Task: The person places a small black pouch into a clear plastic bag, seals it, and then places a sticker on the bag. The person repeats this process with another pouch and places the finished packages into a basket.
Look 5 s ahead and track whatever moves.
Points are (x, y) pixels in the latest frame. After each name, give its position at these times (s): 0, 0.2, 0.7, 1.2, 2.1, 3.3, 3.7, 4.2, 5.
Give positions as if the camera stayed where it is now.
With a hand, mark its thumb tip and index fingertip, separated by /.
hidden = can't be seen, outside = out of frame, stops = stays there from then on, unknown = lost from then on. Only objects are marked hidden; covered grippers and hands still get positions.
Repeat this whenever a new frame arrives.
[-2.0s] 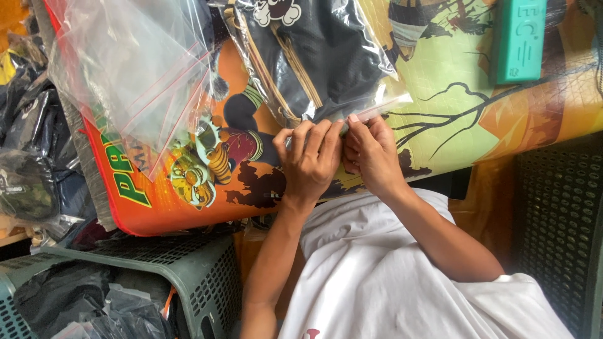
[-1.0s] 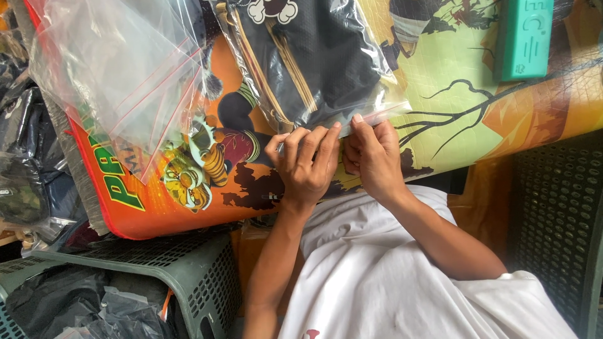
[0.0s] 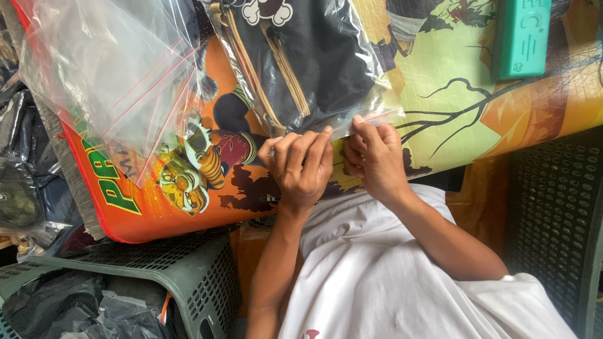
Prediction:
black skull pouch in clear zip bag: (300, 59) (299, 59) (301, 59) (302, 59) (303, 57) (292, 21) (289, 17) (294, 12) (303, 8)
left hand: (325, 130)/(332, 130) (323, 131)/(331, 130) (326, 133)/(332, 132) (325, 133)/(332, 133) (361, 131)/(342, 100) (383, 84)/(378, 73) (368, 57)/(367, 63) (317, 87)/(324, 73) (397, 77)/(387, 52)
right hand: (356, 119)/(362, 145) (361, 124)/(363, 147) (366, 116)/(369, 127) (372, 114)/(371, 125) (386, 118)/(387, 110) (385, 61)/(383, 74) (379, 71)/(380, 80) (397, 80)/(403, 81) (422, 68)/(445, 20)

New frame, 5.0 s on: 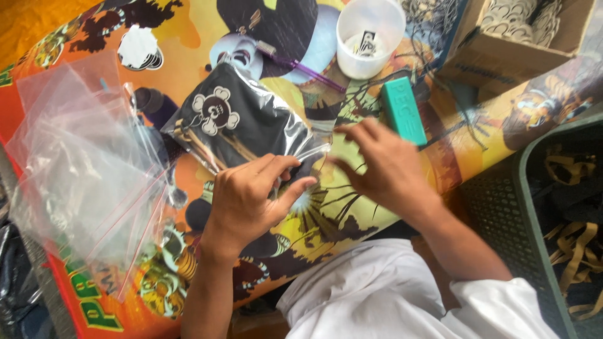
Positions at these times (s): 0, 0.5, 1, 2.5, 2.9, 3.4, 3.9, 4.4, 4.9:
black skull pouch in clear zip bag: (247, 127) (243, 140) (243, 140) (243, 140) (240, 133) (241, 139) (238, 137) (243, 136) (243, 135)
round black globe sticker: hidden hidden hidden (350, 120) (329, 176) (246, 168) (236, 159) (238, 158) (239, 154)
left hand: (309, 178)/(297, 164) (380, 71)/outside (383, 58)/outside (339, 167)/(341, 160) (276, 198)/(268, 186) (265, 212)/(264, 211) (273, 227)/(263, 216) (267, 235)/(264, 243) (261, 231)/(273, 235)
right hand: (332, 163)/(336, 132) (366, 19)/(353, 21) (379, 40)/(377, 38) (368, 141)/(368, 97) (343, 185)/(344, 163) (284, 202)/(244, 170) (272, 194)/(233, 163) (300, 214)/(271, 201) (291, 226)/(284, 222)

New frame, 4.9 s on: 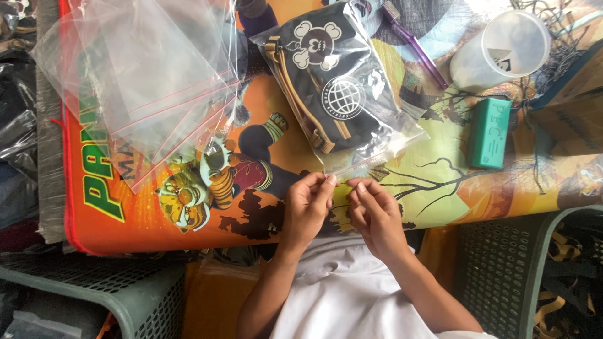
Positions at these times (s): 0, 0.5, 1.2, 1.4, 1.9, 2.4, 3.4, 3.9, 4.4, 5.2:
black skull pouch in clear zip bag: (333, 83) (338, 91) (338, 93) (339, 95) (336, 93) (334, 95) (335, 100) stops
round black globe sticker: (343, 97) (350, 103) (352, 103) (352, 104) (351, 106) (351, 106) (351, 114) stops
left hand: (332, 179)/(338, 188) (342, 185)/(345, 200) (345, 184)/(346, 191) (342, 183)/(344, 190) (347, 179)/(348, 186) (346, 180)/(346, 189) (348, 181)/(351, 188) (353, 175)/(356, 187) (359, 176)/(358, 186) (346, 181)/(346, 186)
right hand: (358, 187)/(347, 182) (352, 176)/(348, 182) (352, 177)/(350, 182) (351, 177)/(350, 182) (356, 173)/(355, 181) (354, 176)/(351, 181) (357, 175)/(350, 182) (361, 176)/(355, 183) (365, 174)/(362, 180) (372, 175)/(368, 178)

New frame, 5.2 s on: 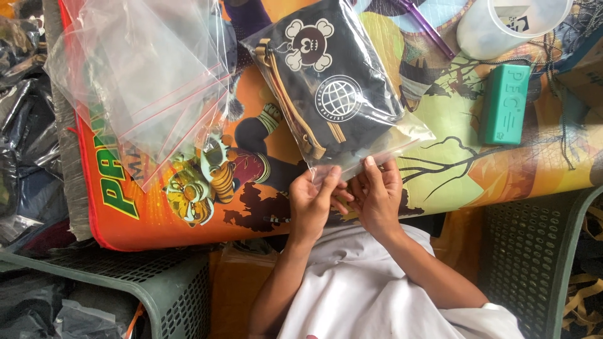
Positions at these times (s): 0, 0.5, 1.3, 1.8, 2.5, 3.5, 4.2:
round black globe sticker: (338, 98) (338, 99) (335, 99) (336, 99) (336, 100) (348, 102) (350, 106)
left hand: (338, 168)/(341, 173) (335, 172)/(336, 178) (329, 172)/(330, 182) (332, 171)/(333, 178) (332, 173)/(332, 180) (387, 109)/(367, 38) (388, 118)/(368, 49)
right hand: (369, 159)/(365, 162) (373, 158)/(365, 157) (369, 158)/(368, 158) (381, 152)/(376, 158) (391, 149)/(387, 149) (417, 165)/(429, 147) (396, 173)/(406, 168)

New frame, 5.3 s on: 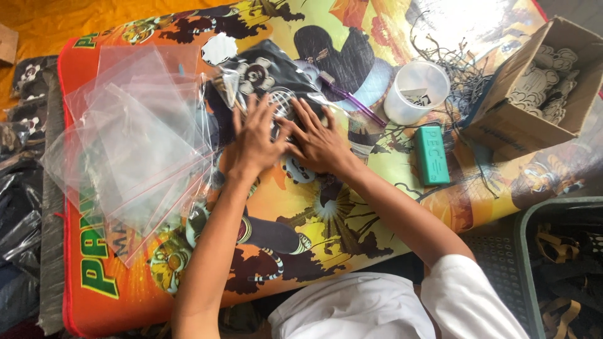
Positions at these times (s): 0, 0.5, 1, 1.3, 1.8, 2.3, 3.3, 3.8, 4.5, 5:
black skull pouch in clear zip bag: (273, 89) (262, 65) (245, 66) (241, 68) (241, 70) stops
round black globe sticker: (281, 102) (268, 76) (249, 76) (244, 77) (242, 76) stops
left hand: (292, 123)/(278, 105) (265, 114)/(253, 132) (219, 116)/(208, 112) (221, 121)/(203, 105) (275, 120)/(273, 118) (269, 113)/(264, 113) stops
right hand: (281, 145)/(279, 120) (270, 114)/(263, 99) (298, 84)/(305, 69) (280, 112)/(279, 82) (289, 116)/(280, 109) (283, 107)/(283, 104) (281, 108)/(280, 107) (274, 106)/(277, 108) stops

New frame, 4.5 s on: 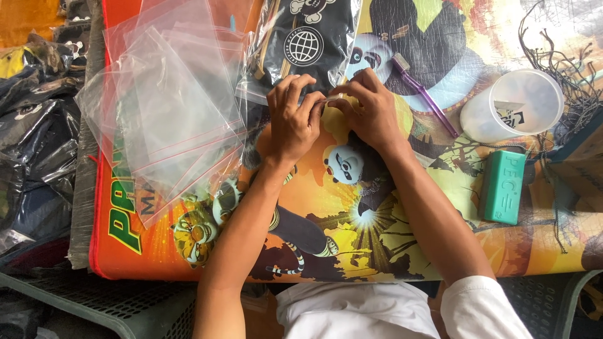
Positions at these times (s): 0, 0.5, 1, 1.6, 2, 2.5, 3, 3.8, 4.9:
black skull pouch in clear zip bag: (303, 41) (303, 41) (302, 41) (308, 46) (308, 83) (312, 83) (316, 114) (321, 229) outside
round black globe sticker: (303, 46) (303, 47) (302, 47) (305, 60) (316, 96) (319, 99) (315, 152) (309, 237) outside
left hand: (322, 97)/(322, 99) (325, 98)/(322, 97) (327, 100)/(324, 100) (321, 102)/(316, 92) (324, 112)/(318, 72) (325, 118)/(321, 78) (333, 157)/(330, 118) (269, 265)/(215, 257) outside
right hand: (330, 97)/(333, 94) (335, 95)/(336, 93) (334, 99)/(334, 97) (354, 83)/(335, 69) (330, 105)/(324, 65) (334, 109)/(323, 74) (338, 151)/(330, 118) (375, 199)/(392, 201) outside

